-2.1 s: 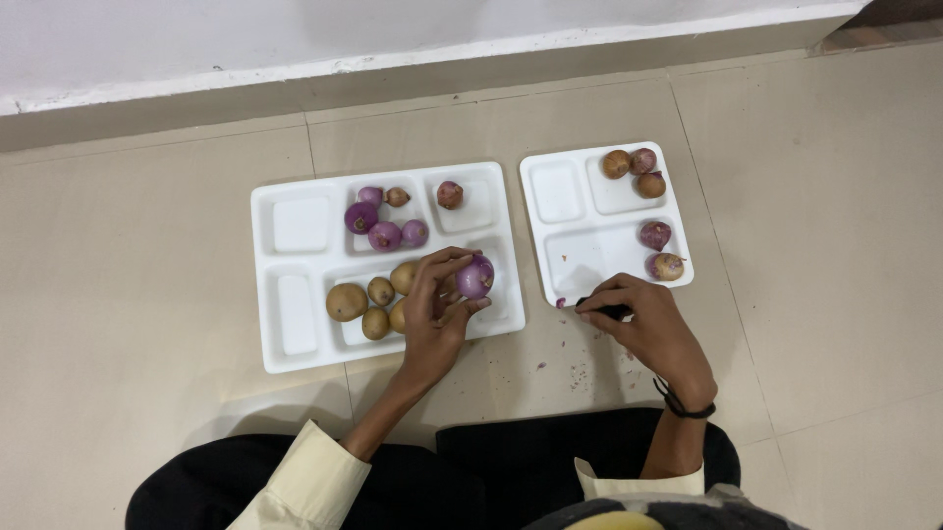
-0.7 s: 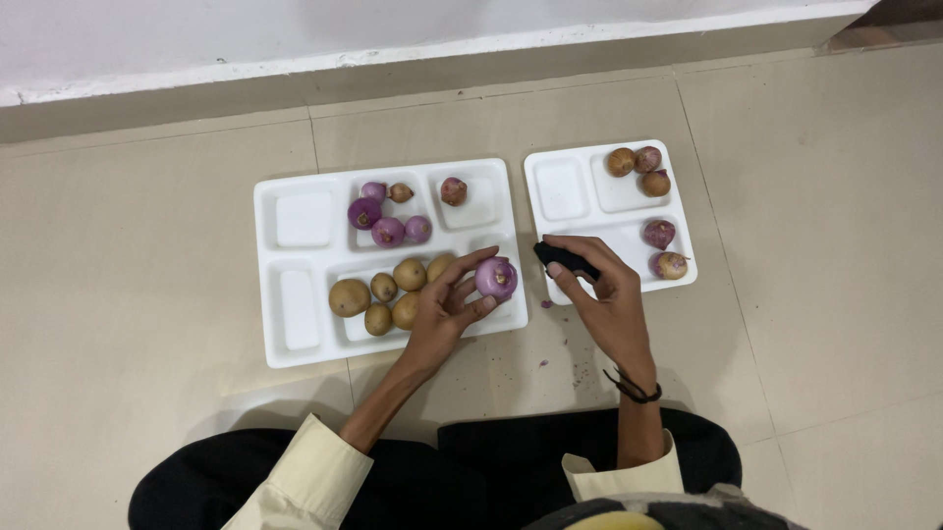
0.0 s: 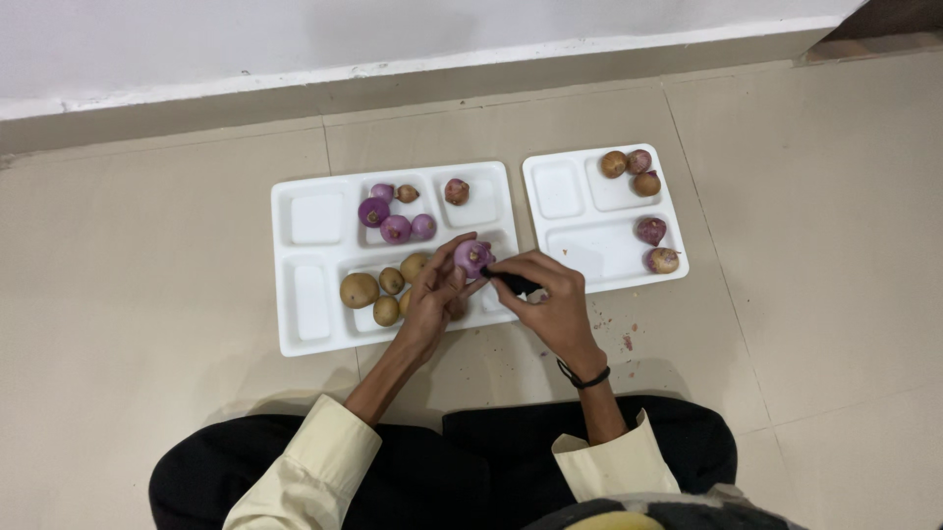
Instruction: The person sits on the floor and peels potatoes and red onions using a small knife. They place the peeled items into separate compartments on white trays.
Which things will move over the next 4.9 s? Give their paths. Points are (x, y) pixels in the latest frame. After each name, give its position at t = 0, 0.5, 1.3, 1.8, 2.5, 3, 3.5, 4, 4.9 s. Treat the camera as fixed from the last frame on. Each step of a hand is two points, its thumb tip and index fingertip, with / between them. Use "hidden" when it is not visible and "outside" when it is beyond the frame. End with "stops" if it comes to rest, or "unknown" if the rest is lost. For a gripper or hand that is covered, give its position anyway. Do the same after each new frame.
peeled red onion: (473, 259) (482, 268) (472, 271) (470, 276) (473, 276) (474, 264) (483, 277) stops
small black knife: (511, 280) (526, 259) (531, 263) (514, 274) (503, 273) (491, 287) (510, 274) (485, 284) (513, 301)
left hand: (465, 266)/(474, 237) (466, 275)/(485, 241) (462, 280)/(477, 245) (455, 261)/(473, 255) (461, 264)/(478, 247) (472, 279)/(478, 240) (483, 293)/(486, 250) stops
right hand: (495, 285)/(490, 266) (513, 266)/(515, 247) (516, 269)/(519, 251) (500, 280)/(506, 265) (498, 279)/(502, 253) (489, 284)/(489, 267) (497, 277)/(501, 259) (488, 287)/(487, 272) (494, 289)/(497, 280)

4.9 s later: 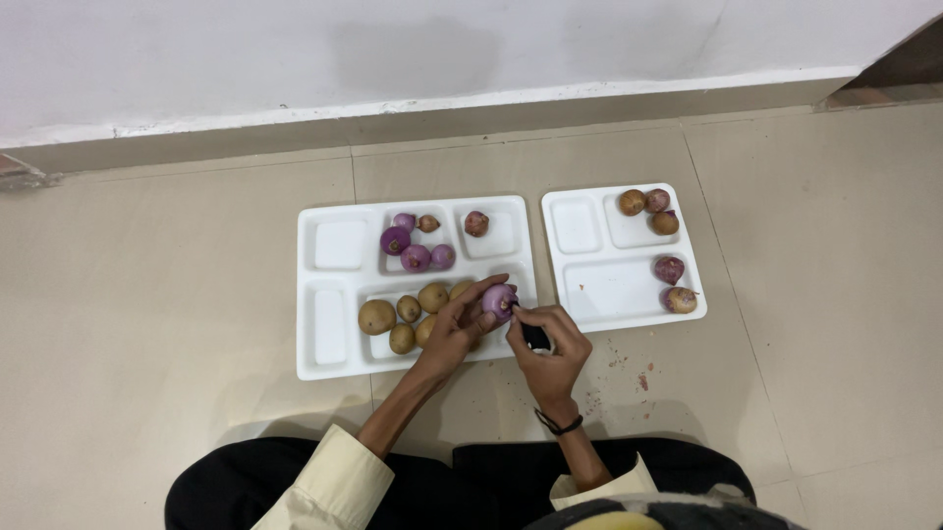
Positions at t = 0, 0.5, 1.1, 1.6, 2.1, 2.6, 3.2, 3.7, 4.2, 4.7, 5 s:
small black knife: (532, 331) (543, 326) (534, 321) (539, 311) (534, 312) (525, 325) (533, 317) (522, 311) (530, 319) (533, 321) (534, 307)
right hand: (514, 318)/(518, 310) (522, 311)/(525, 301) (518, 308)/(520, 296) (518, 302)/(522, 287) (516, 306)/(515, 295) (510, 313)/(510, 306) (515, 307)/(519, 296) (515, 304)/(513, 291) (516, 310)/(518, 289) (517, 307)/(523, 294) (519, 301)/(526, 287)

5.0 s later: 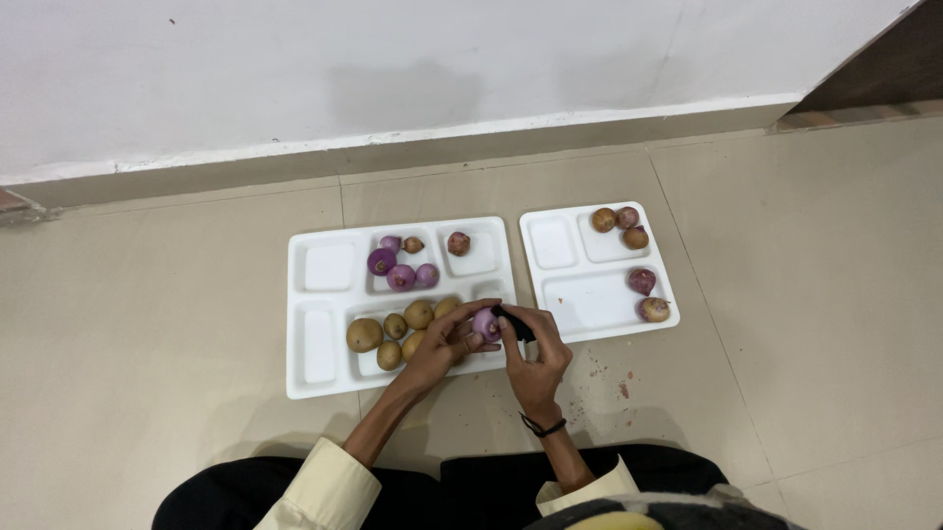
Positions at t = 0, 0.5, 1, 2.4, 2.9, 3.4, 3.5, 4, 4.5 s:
peeled red onion: (486, 325) (485, 322) (478, 312) (475, 304) (475, 305) (477, 309) (476, 308) (476, 312) (484, 319)
small black knife: (514, 324) (518, 331) (512, 334) (511, 310) (486, 319) (505, 313) (504, 313) (499, 318) (503, 335)
left hand: (485, 336)/(495, 303) (482, 333)/(490, 302) (479, 330)/(483, 296) (462, 305)/(475, 289) (465, 313)/(473, 292) (473, 318)/(475, 291) (473, 318)/(474, 291) (477, 326)/(474, 296) (481, 340)/(479, 291)
right hand: (500, 319)/(505, 304) (504, 320)/(513, 301) (496, 323)/(500, 313) (504, 318)/(507, 297) (483, 328)/(482, 312) (497, 317)/(503, 297) (493, 321)/(501, 300) (493, 323)/(495, 312) (502, 318)/(498, 312)

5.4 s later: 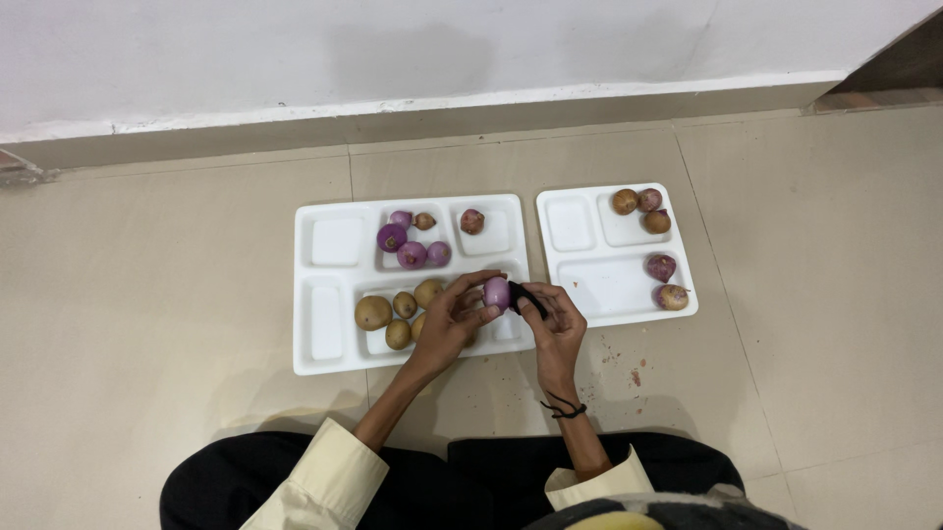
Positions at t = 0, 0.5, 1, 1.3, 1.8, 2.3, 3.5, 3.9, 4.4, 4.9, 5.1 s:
left hand: (500, 312)/(498, 275) (500, 313)/(494, 262) (502, 314)/(503, 270) (494, 308)/(486, 266) (500, 318)/(494, 275) (500, 320)/(493, 276) (492, 310)/(484, 270) (505, 319)/(499, 278) (499, 313)/(490, 271) (490, 307)/(490, 271) (476, 293)/(490, 268)
right hand: (520, 301)/(524, 286) (516, 298)/(521, 282) (523, 293)/(521, 276) (503, 306)/(508, 290) (515, 301)/(519, 289) (506, 307)/(513, 297) (503, 307)/(505, 299) (525, 294)/(528, 279) (517, 298)/(524, 278) (516, 301)/(520, 283) (523, 295)/(527, 280)

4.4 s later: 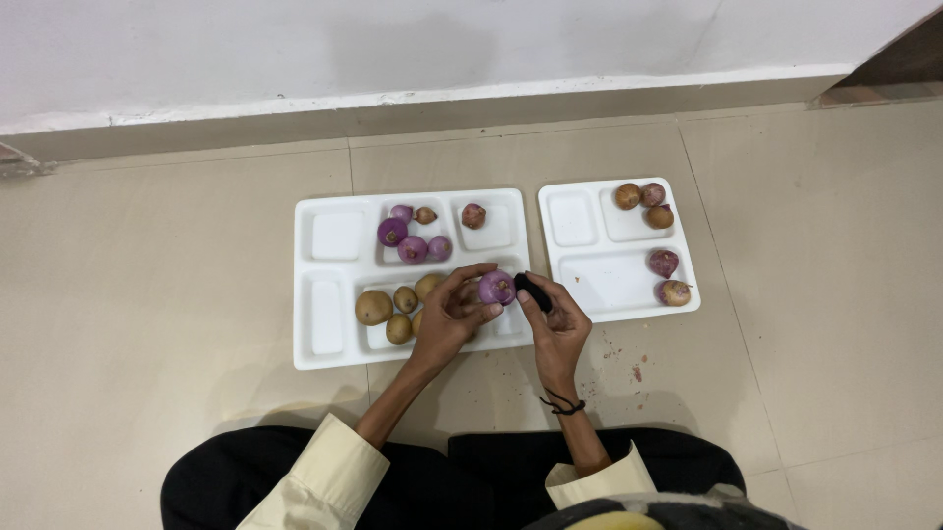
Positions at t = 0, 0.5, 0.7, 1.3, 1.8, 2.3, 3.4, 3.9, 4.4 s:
small black knife: (532, 291) (527, 297) (529, 293) (516, 291) (527, 290) (514, 293) (528, 308) (536, 297) (549, 301)
left hand: (502, 310)/(494, 267) (493, 303)/(493, 267) (479, 290)/(493, 264) (473, 281)/(484, 263) (490, 296)/(497, 266) (493, 300)/(496, 273) (507, 320)/(498, 280) stops
right hand: (520, 295)/(528, 275) (519, 298)/(524, 280) (526, 292)/(531, 276) (503, 304)/(508, 278) (520, 296)/(525, 278) (506, 307)/(508, 296) (513, 301)/(518, 286) (548, 287)/(541, 280) (559, 289)/(548, 283)

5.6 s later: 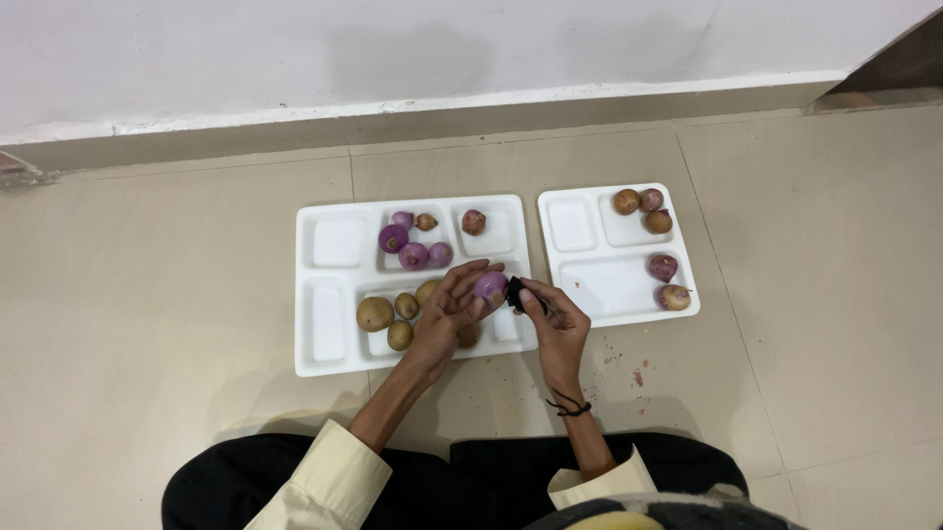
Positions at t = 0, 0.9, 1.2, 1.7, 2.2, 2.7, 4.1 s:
small black knife: (522, 296) (518, 302) (527, 292) (522, 298) (520, 298) (525, 310) (515, 326)
left hand: (489, 302)/(489, 264) (477, 285)/(493, 271) (489, 297)/(496, 272) (499, 319)/(499, 282) (490, 304)/(496, 278) (479, 291)/(489, 273) (481, 293)/(488, 273)
right hand: (524, 295)/(523, 279) (505, 311)/(511, 293) (523, 299)/(521, 280) (517, 297)/(518, 281) (518, 297)/(519, 282) (508, 305)/(513, 291) (502, 310)/(506, 304)

